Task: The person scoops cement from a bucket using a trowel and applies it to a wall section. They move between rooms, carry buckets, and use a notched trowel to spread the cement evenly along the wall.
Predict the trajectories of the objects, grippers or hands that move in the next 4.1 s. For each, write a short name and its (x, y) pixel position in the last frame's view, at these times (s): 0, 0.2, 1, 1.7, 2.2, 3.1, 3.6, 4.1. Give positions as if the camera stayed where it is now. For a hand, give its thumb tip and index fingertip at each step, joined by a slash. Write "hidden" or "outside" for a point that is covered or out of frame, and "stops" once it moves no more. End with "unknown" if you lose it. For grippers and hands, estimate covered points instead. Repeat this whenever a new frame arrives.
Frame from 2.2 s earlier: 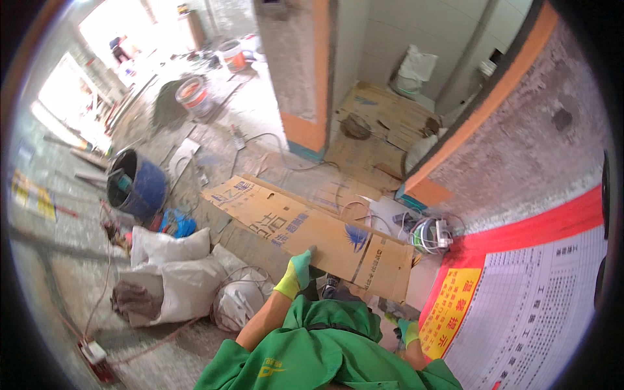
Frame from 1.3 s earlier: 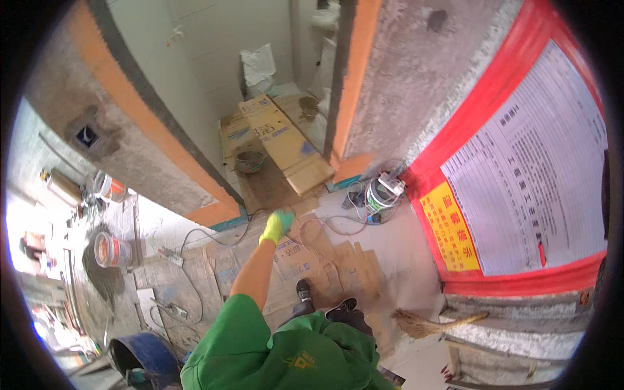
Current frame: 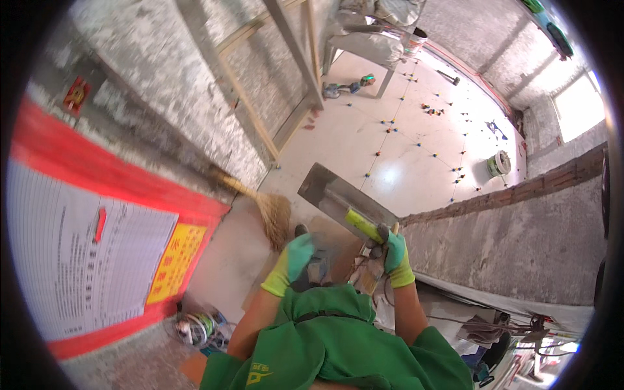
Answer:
flat plastering trowel with yellow-green handle: (349, 207) (347, 184) (358, 81) (423, 62) (433, 54) (433, 38) (433, 34) (433, 39)
wooden-handled paintbrush: (394, 232) (371, 222) (409, 175) (436, 129) (452, 110) (468, 89) (473, 76) (469, 68)
left hand: (312, 240)/(321, 236) (337, 195)/(343, 195) (354, 84)/(359, 80) (415, 58)/(421, 62) (434, 55)/(438, 61) (436, 40)/(437, 44) stops
right hand: (384, 226)/(373, 230) (366, 215)/(364, 209) (403, 185)/(401, 190) (428, 133)/(426, 147) (423, 138)/(420, 141) (467, 96)/(464, 98) (472, 83)/(470, 85) (469, 74)/(469, 78)

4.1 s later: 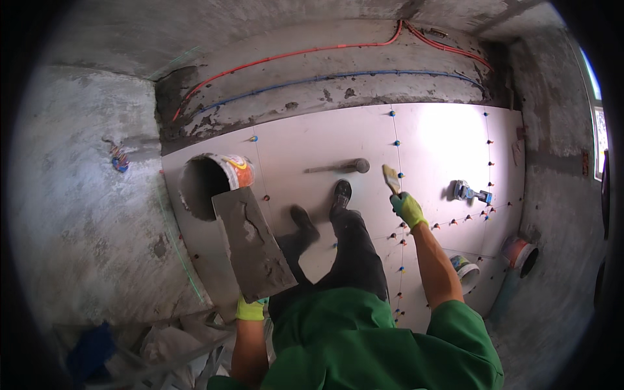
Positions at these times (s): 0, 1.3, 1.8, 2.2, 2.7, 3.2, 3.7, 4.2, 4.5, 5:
flat plastering trowel with yellow-green handle: (253, 245) (182, 212) (194, 205) (193, 196) (186, 169) (189, 172) (203, 169) (199, 182) (204, 171) (204, 171)
wooden-handled paintbrush: (393, 182) (374, 136) stops
rubber mallet: (346, 167) (346, 167) (346, 167) (346, 167) (351, 161) (371, 179) (391, 193) (385, 189) stops
left hand: (254, 260)/(261, 253) (191, 222)/(187, 218) (191, 210)/(189, 215) (190, 201)/(188, 206) (182, 182)/(179, 176) (179, 173)/(176, 169) (200, 173)/(196, 178) (188, 176)/(178, 182) (252, 129)/(250, 126) (305, 113)/(301, 111)
right hand: (395, 196)/(397, 202) (374, 135)/(376, 139) (383, 136)/(383, 140) (379, 132)/(378, 135) (351, 171)/(358, 161) (377, 183)/(381, 186) (398, 186)/(403, 187) (403, 186)/(404, 190) (386, 172)/(387, 170) (377, 213)/(380, 216)

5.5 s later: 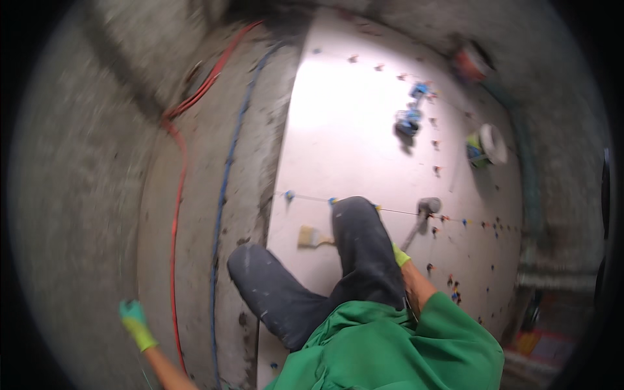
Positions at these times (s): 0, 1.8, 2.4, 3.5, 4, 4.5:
saw-toothed notched trowel: (193, 75) (193, 75) (250, 69) (340, 23) (252, 13) (235, 25)
right hand: (381, 256)/(380, 252) (187, 81)/(187, 90) (251, 74)/(256, 82) (343, 29)/(343, 31) (277, 15)/(280, 15) (297, 14)/(301, 13)

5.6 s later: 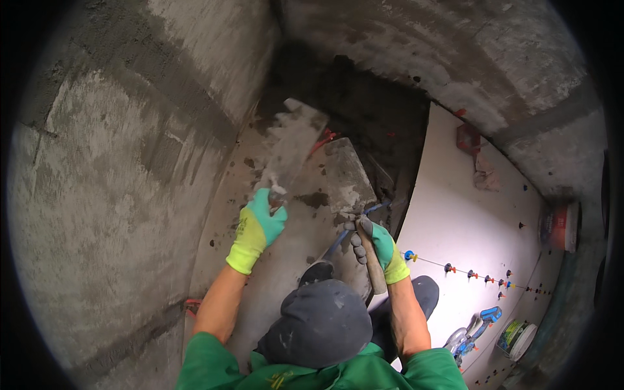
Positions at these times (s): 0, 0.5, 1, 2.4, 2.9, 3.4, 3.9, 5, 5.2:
saw-toothed notched trowel: (285, 166) (284, 146) (283, 142) (300, 175) (263, 164) (272, 200) (288, 203) (249, 161) (266, 171)
wooden-handled brick trowel: (354, 197) (334, 210) (332, 211) (361, 158) (318, 233) (350, 177) (330, 185) (306, 236) (328, 195)
left hand: (279, 204)/(272, 194) (280, 180)/(272, 177) (276, 180)/(270, 177) (292, 209)/(293, 208) (267, 186)/(268, 191) (268, 228)/(263, 226) (278, 232)/(270, 229) (263, 176)/(266, 163) (283, 185)/(296, 173)
right hand: (365, 222)/(350, 226) (354, 241)/(341, 247) (354, 244)/(344, 249) (367, 190)/(375, 188) (340, 263)/(347, 259) (360, 203)/(366, 205) (338, 219)/(344, 213) (327, 262)/(329, 253) (335, 242)/(338, 235)

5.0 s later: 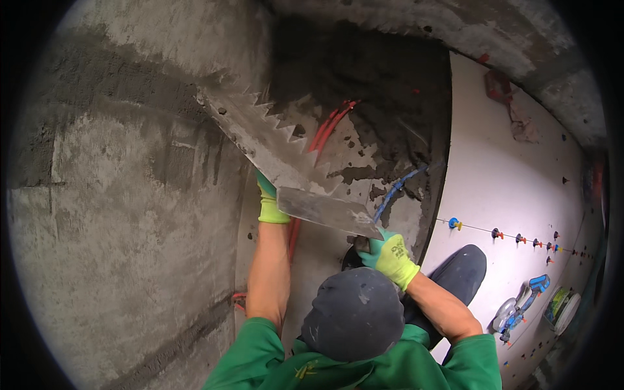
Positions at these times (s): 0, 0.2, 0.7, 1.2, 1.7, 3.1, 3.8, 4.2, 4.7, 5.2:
saw-toothed notched trowel: (268, 148) (285, 156) (293, 179) (287, 186) (298, 193) (287, 183) (268, 194) (278, 208) (462, 157) (469, 171)
wooden-handled brick trowel: (339, 216) (357, 169) (350, 106) (364, 106) (367, 109) (384, 164) (383, 109) (323, 157) (519, 227) (528, 351)
left hand: (284, 161)/(286, 147) (305, 168)/(317, 152) (280, 181)/(303, 176) (279, 180)/(303, 181) (283, 201)/(306, 197) (279, 193)/(282, 196) (262, 217)/(254, 211) (264, 205)/(253, 199) (449, 164)/(453, 150) (472, 168)/(474, 156)
right hand: (365, 241)/(366, 232) (371, 219)/(373, 211) (366, 158)/(371, 152) (372, 164)/(378, 156) (369, 168)/(376, 164) (403, 200)/(400, 180) (390, 143)/(394, 130) (326, 205)/(333, 197) (491, 252)/(481, 247) (495, 376)/(498, 366)

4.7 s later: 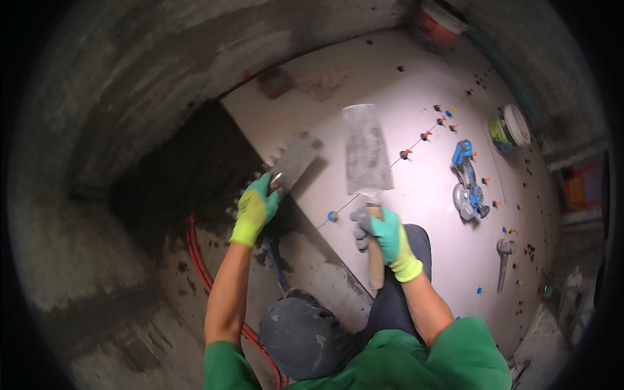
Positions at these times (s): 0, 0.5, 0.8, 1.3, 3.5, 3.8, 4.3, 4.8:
saw-toothed notched trowel: (284, 174) (316, 160) (358, 160) (541, 172) hidden hidden hidden hidden
wooden-handled brick trowel: (369, 171) (504, 217) (511, 225) (534, 314) (570, 249) (577, 234) (583, 220) hidden
left hand: (277, 192)/(271, 178) (312, 159)/(307, 149) (381, 167)/(375, 165) (536, 255)/(526, 255) (569, 156)/(567, 158) (587, 179)/(586, 181) (586, 177)/(584, 178) (579, 166)/(578, 166)
right hand: (363, 217)/(356, 219) (489, 274)/(481, 267) (510, 252)/(500, 255) (532, 327)/(527, 330) (572, 253)/(571, 253) (565, 249)/(565, 248) (583, 223)/(583, 222) (579, 203)/(579, 205)

